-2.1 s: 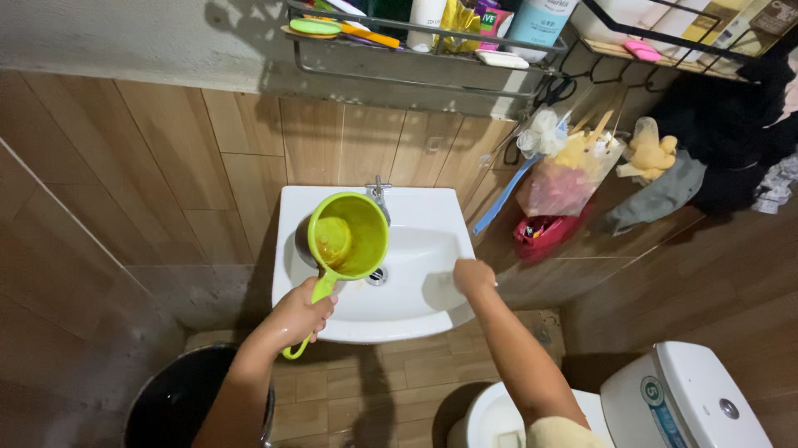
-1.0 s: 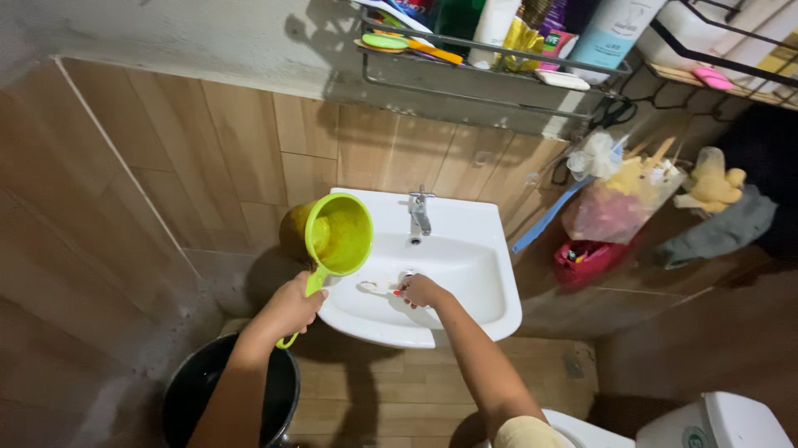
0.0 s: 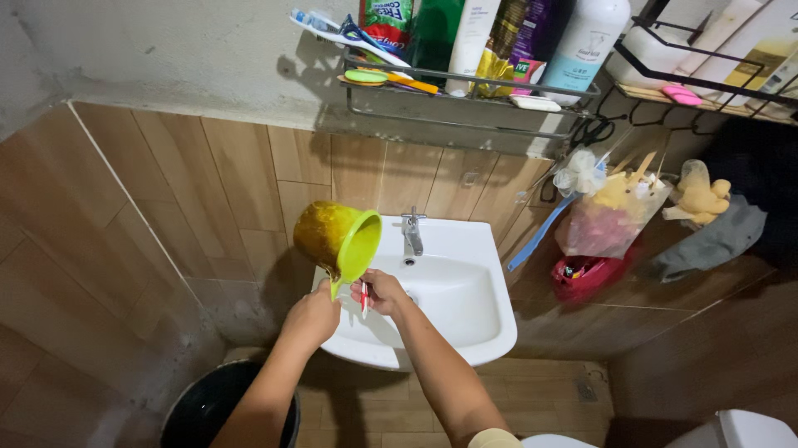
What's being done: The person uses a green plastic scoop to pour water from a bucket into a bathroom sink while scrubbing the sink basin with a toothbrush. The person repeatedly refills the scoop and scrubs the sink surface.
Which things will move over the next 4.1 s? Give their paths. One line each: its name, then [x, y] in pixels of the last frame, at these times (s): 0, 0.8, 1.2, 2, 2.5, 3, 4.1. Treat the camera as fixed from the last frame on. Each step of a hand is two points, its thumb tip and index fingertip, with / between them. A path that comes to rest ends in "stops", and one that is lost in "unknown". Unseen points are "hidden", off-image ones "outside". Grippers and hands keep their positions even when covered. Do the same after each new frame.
green plastic scoop: [343, 244] [328, 249] [336, 245] [336, 246] [277, 274] [195, 344] [241, 401]
red and white toothbrush: [364, 296] [440, 233] [453, 235] stops
white soap bar: [535, 103] [535, 103] [535, 103] [531, 102] [387, 236] [300, 271] [294, 342]
left hand: [337, 302]/[329, 291] [332, 305]/[331, 297] [341, 300]/[340, 294] [338, 301]/[339, 296] [286, 326]/[285, 329] [206, 391]/[209, 397] [255, 419]/[251, 422]
right hand: [364, 275]/[358, 274] [450, 235]/[448, 232] [533, 151]/[543, 142] [554, 110]/[554, 106] [377, 238]/[382, 229] [300, 277]/[300, 276] [292, 347]/[290, 349]

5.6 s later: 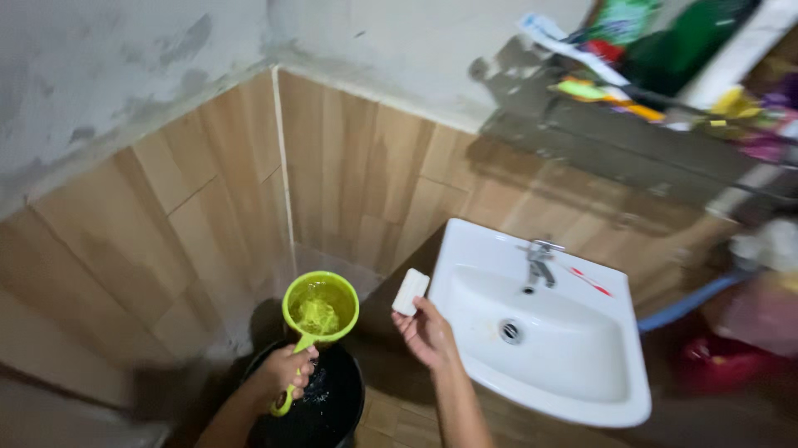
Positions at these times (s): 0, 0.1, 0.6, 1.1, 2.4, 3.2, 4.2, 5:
green plastic scoop: [319, 310] [332, 294] [449, 255] [499, 256] [486, 255] [493, 258] [502, 253] [519, 245]
white soap bar: [410, 291] [436, 287] [512, 303] [507, 304] [488, 297] hidden [489, 304] hidden
left hand: [311, 351]/[312, 357] [320, 337]/[322, 343] [430, 303]/[421, 304] [483, 297]/[478, 299] [472, 300]/[465, 298] [476, 304]/[463, 301] [483, 299]/[472, 290] [503, 290]/[496, 291]
right hand: [417, 299]/[405, 297] [445, 292]/[435, 289] [517, 313]/[516, 297] [515, 306]/[510, 296] [485, 300]/[493, 283] [479, 287]/[476, 295] [503, 289]/[489, 285] [525, 298]/[527, 288]

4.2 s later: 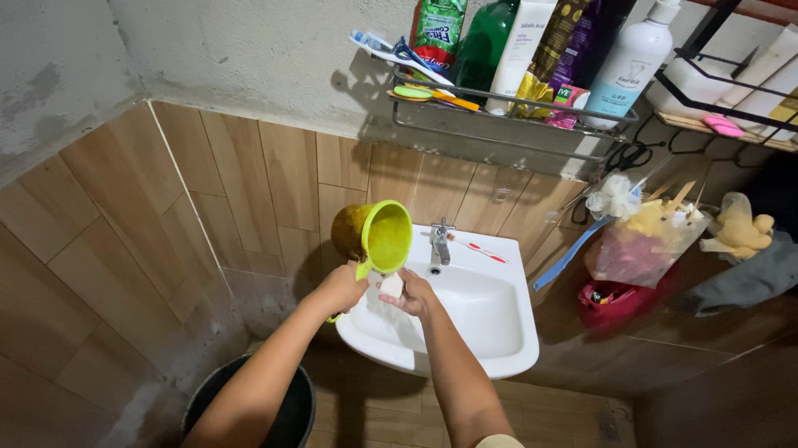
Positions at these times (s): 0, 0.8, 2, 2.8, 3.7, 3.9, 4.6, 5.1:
green plastic scoop: [378, 238] [385, 229] [395, 235] [395, 239] [437, 233] [471, 228] [488, 231] [489, 228]
red and white toothbrush: [478, 249] [478, 249] [478, 249] [478, 249] [494, 259] [497, 273] [492, 273] [515, 265]
white soap bar: [393, 285] hidden [588, 132] [602, 134] stops
left hand: [366, 281]/[359, 275] [378, 270]/[373, 272] [385, 278]/[384, 278] [386, 281]/[380, 282] [422, 274]/[415, 279] [456, 266]/[451, 270] [483, 268]/[470, 269] [478, 263]/[475, 267]
right hand: [400, 269]/[389, 268] [421, 273]/[422, 264] [600, 136]/[597, 133] [504, 230]/[509, 228] [498, 271]/[498, 260] [500, 281]/[500, 266] [497, 258]/[496, 251] [513, 269]/[510, 275]

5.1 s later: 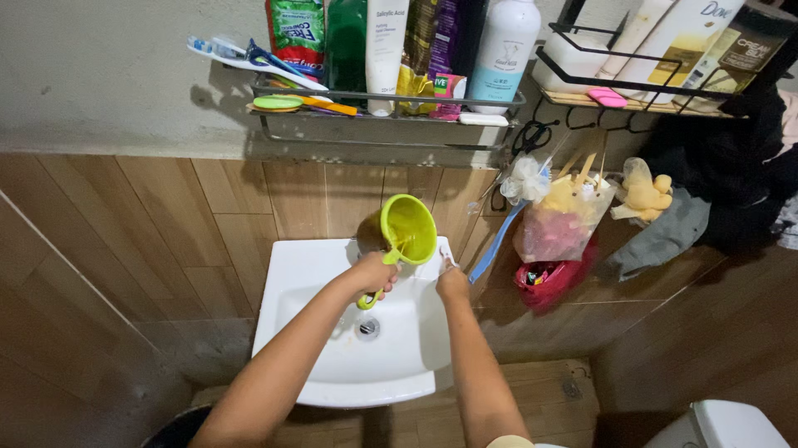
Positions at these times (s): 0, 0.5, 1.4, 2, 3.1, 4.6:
green plastic scoop: [404, 231] [383, 227] [382, 227] [427, 251] [445, 283] [418, 319]
red and white toothbrush: [446, 259] [440, 256] [457, 299] [471, 334] [469, 345] [430, 388]
left hand: [399, 269]/[397, 274] [375, 268]/[373, 272] [377, 268]/[371, 274] [419, 292]/[415, 292] [431, 326]/[424, 323] [395, 362]/[389, 353]
right hand: [445, 264]/[444, 270] [435, 261]/[437, 269] [409, 283]/[412, 263] [483, 352]/[473, 331] [488, 371]/[472, 345] [456, 414]/[441, 381]

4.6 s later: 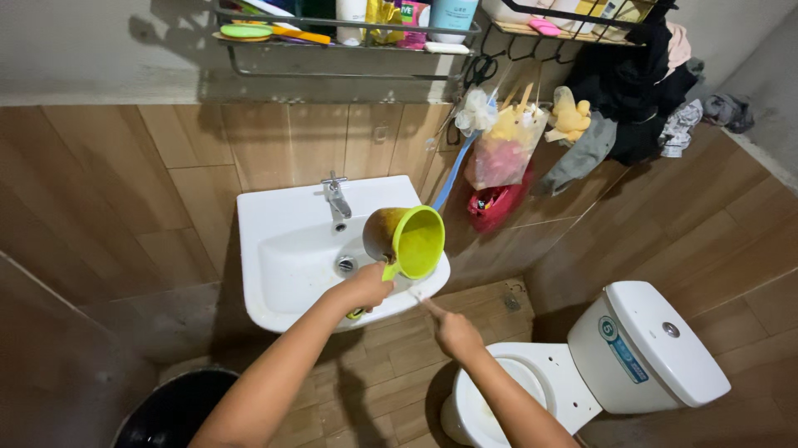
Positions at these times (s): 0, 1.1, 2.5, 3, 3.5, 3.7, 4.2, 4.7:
green plastic scoop: [409, 243] [354, 257] [266, 234] [253, 241] [256, 239] [258, 240] [263, 239] [268, 240]
red and white toothbrush: [424, 302] [410, 307] hidden [324, 288] [339, 285] [323, 281] [330, 276] [327, 286]
left hand: [394, 283]/[385, 278] [340, 304]/[333, 303] [268, 288]/[260, 285] [261, 292]/[254, 295] [262, 291]/[253, 291] [265, 290]/[254, 290] [269, 289]/[261, 292] [274, 290]/[253, 280]
right hand: [448, 321]/[430, 298] [420, 324]/[413, 311] [304, 271]/[299, 276] [341, 292]/[342, 292] [342, 280]/[345, 284] [330, 281]/[332, 286] [338, 287]/[340, 289] [340, 289]/[330, 288]

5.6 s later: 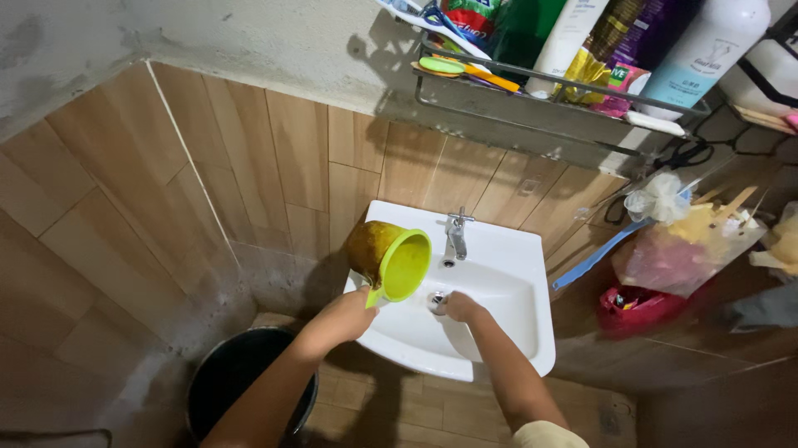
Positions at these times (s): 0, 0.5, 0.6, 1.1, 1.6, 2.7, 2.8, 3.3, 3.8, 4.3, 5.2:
green plastic scoop: [391, 261] [398, 256] [393, 253] [352, 229] [345, 229] [347, 239] [345, 238] [303, 240] [292, 244] [311, 245] [351, 245]
red and white toothbrush: [440, 301] [428, 293] [425, 292] [413, 284] [387, 287] [396, 286] [385, 278] [360, 290] [360, 285] [367, 277] [408, 303]
left hand: [376, 308]/[369, 295] [380, 307]/[372, 293] [377, 303]/[368, 288] [346, 274]/[336, 264] [339, 275]/[329, 269] [330, 288]/[321, 282] [330, 288]/[325, 281] [297, 289]/[295, 290] [289, 292]/[288, 293] [307, 294]/[305, 294] [340, 295]/[333, 284]
right hand: [441, 308]/[440, 312] [407, 303]/[405, 308] [401, 302]/[399, 308] [419, 289]/[421, 297] [392, 290]/[391, 300] [410, 278]/[414, 281] [401, 264]/[405, 264] [364, 271]/[371, 273] [368, 269]/[371, 264] [375, 255]/[377, 256] [414, 310]/[420, 319]

